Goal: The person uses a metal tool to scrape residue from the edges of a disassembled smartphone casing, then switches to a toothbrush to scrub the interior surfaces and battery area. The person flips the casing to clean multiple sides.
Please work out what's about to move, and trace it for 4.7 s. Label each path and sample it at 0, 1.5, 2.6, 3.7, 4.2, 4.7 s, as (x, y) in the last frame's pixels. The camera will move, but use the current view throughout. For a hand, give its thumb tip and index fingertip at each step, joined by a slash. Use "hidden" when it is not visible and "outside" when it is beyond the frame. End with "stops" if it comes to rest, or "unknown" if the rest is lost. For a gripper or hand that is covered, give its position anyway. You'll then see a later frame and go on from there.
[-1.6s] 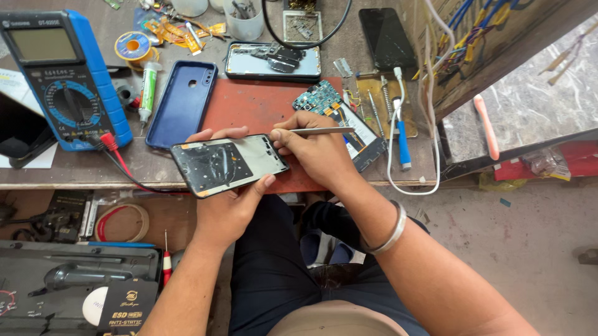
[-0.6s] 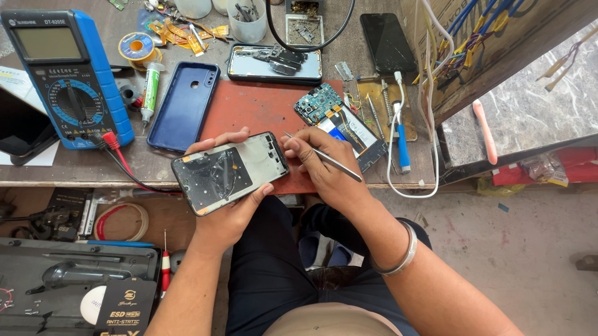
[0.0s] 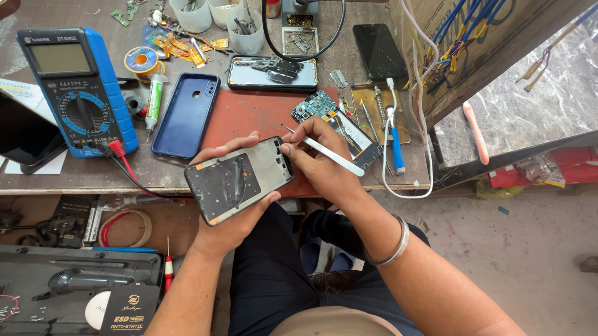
black and silver smartphone casing frame: (238, 179) (240, 162) stops
metal tweezers: (323, 150) (344, 174) (325, 175) (328, 161) (317, 150) (322, 148)
left hand: (280, 195)/(229, 149) (279, 179)/(233, 129) (279, 181)/(234, 131) (277, 179)/(237, 133) (276, 182)/(231, 135) (277, 183)/(247, 139)
right hand: (284, 146)/(297, 140) (316, 168)/(332, 152) (298, 164)/(301, 161) (294, 148)/(295, 154) (293, 143)/(293, 150) (290, 139)/(290, 143)

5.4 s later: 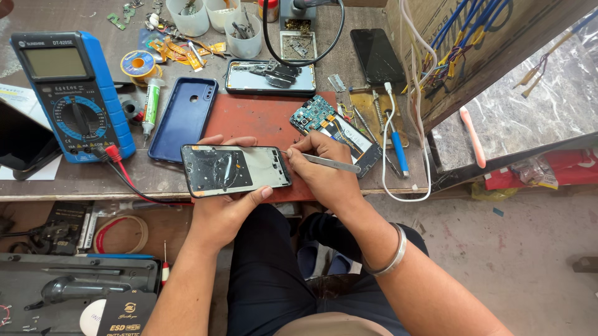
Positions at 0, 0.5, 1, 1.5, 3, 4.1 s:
black and silver smartphone casing frame: (235, 170) (236, 169) (237, 169) (238, 171) (250, 197) (260, 201)
metal tweezers: (321, 161) (322, 156) (324, 156) (321, 174) (354, 184) (353, 184)
left hand: (270, 191)/(226, 138) (270, 190)/(228, 138) (269, 191)/(226, 138) (278, 190)/(233, 140) (298, 207)/(232, 161) (304, 219)/(244, 164)
right hand: (291, 151)/(294, 155) (291, 149)/(292, 152) (290, 149)/(291, 152) (291, 162)/(297, 164) (318, 166)/(331, 161) (322, 148)/(335, 155)

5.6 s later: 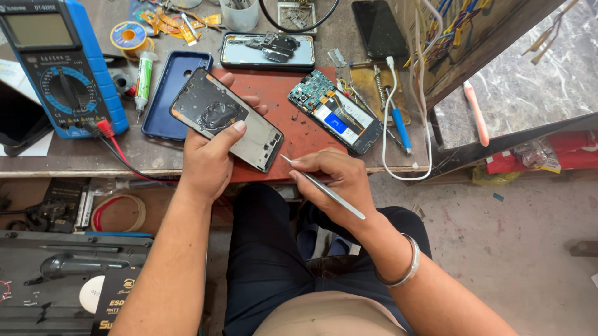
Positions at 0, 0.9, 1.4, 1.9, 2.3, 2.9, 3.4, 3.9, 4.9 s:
black and silver smartphone casing frame: (227, 119) (228, 118) (229, 120) (229, 120) (249, 122) (249, 123) (250, 119) (253, 121) (254, 123)
metal tweezers: (322, 187) (313, 175) (310, 201) (313, 197) (341, 182) (329, 182) (304, 137) (302, 132) (300, 127)
left hand: (243, 127)/(231, 78) (245, 129)/(231, 80) (247, 128)/(232, 77) (243, 126)/(229, 79) (255, 121)/(248, 81) (255, 118)/(225, 90) (251, 118)/(224, 94) (249, 120)/(209, 66) (255, 121)/(223, 65)
right hand: (295, 175)/(297, 164) (289, 166)/(293, 160) (281, 182)/(287, 180) (288, 184)/(292, 178) (313, 167)/(317, 155) (298, 170)/(298, 163) (274, 128)/(279, 124) (279, 129)/(289, 131) (279, 125)/(284, 121)

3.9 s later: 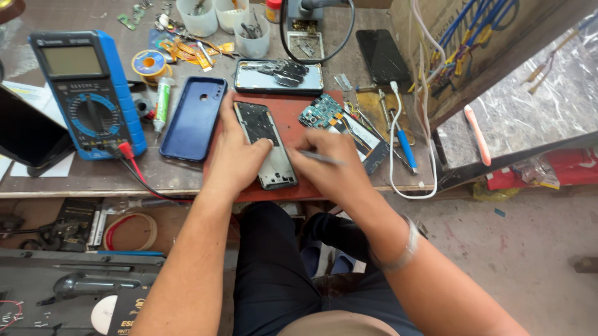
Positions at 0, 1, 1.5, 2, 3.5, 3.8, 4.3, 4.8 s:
black and silver smartphone casing frame: (265, 145) (267, 147) (269, 183) (275, 186) (301, 193) (301, 199) (260, 182) (258, 192)
metal tweezers: (314, 156) (312, 152) (325, 164) (332, 178) (364, 166) (355, 173) (376, 183) (344, 191)
left hand: (262, 144)/(225, 94) (268, 145)/(238, 94) (276, 181)/(261, 115) (278, 181)/(264, 113) (317, 175)/(278, 115) (319, 184)/(282, 119) (280, 180)/(273, 121) (281, 191)/(279, 130)
right hand: (292, 154)/(301, 155) (292, 150)/(296, 146) (308, 157)/(314, 153) (311, 157)/(315, 147) (325, 154)/(340, 139) (327, 138)/(337, 142) (345, 154)/(339, 154) (318, 178)/(318, 171)

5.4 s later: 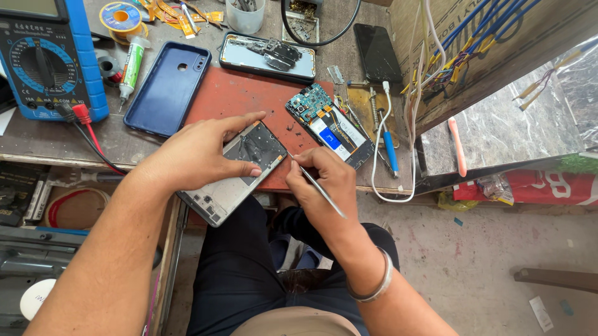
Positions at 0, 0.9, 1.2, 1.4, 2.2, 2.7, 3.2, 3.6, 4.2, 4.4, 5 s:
black and silver smartphone casing frame: (233, 174) (235, 178) (233, 175) (237, 170) (236, 155) (235, 155) (237, 156) (238, 154) (237, 156) (234, 155) (247, 150)
metal tweezers: (317, 186) (328, 179) (335, 174) (345, 168) (328, 168) (322, 177) (327, 172) (326, 171) (321, 147) (330, 136) (341, 173)
left hand: (256, 175)/(262, 112) (258, 179)/(262, 113) (257, 181)/(261, 112) (259, 177)/(252, 127) (252, 186)/(252, 129) (256, 185)/(254, 134) (255, 185)/(254, 135) (256, 186)/(254, 134) (256, 188)/(254, 135) (252, 185)/(254, 124) (238, 176)/(271, 121)
right hand: (294, 164)/(300, 162) (293, 155)/(298, 157) (306, 153)/(310, 157) (316, 146)/(319, 144) (300, 153)/(301, 143) (294, 153)/(297, 146) (303, 150)/(307, 144) (300, 150)/(303, 147) (293, 138)/(297, 134) (295, 130)/(293, 128) (307, 161)/(307, 154)

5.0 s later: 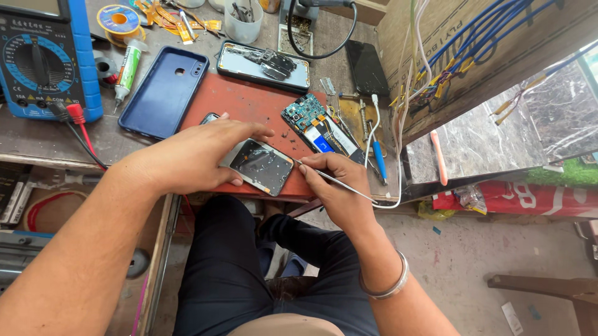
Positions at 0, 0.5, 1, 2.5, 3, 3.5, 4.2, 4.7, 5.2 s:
black and silver smartphone casing frame: (247, 156) (248, 157) (248, 157) (249, 155) (250, 155) (249, 155) (245, 155) (238, 155) (233, 158)
metal tweezers: (336, 181) (337, 186) (336, 184) (335, 184) (336, 187) (338, 174) (329, 165) (314, 159) (292, 141)
left hand: (237, 182)/(272, 128) (237, 183)/(271, 122) (240, 184)/(272, 131) (240, 183)/(268, 137) (241, 182)/(267, 134) (239, 183)/(265, 134) (236, 183)/(265, 134) (227, 184)/(235, 156) (233, 182)/(232, 162)
right hand: (305, 168)/(304, 162) (306, 169)/(309, 161) (304, 168)/(305, 165) (304, 167)/(308, 167) (304, 168)/(308, 168) (303, 162)/(304, 165) (287, 151)/(290, 151) (281, 153)/(286, 151) (254, 138)/(263, 139)

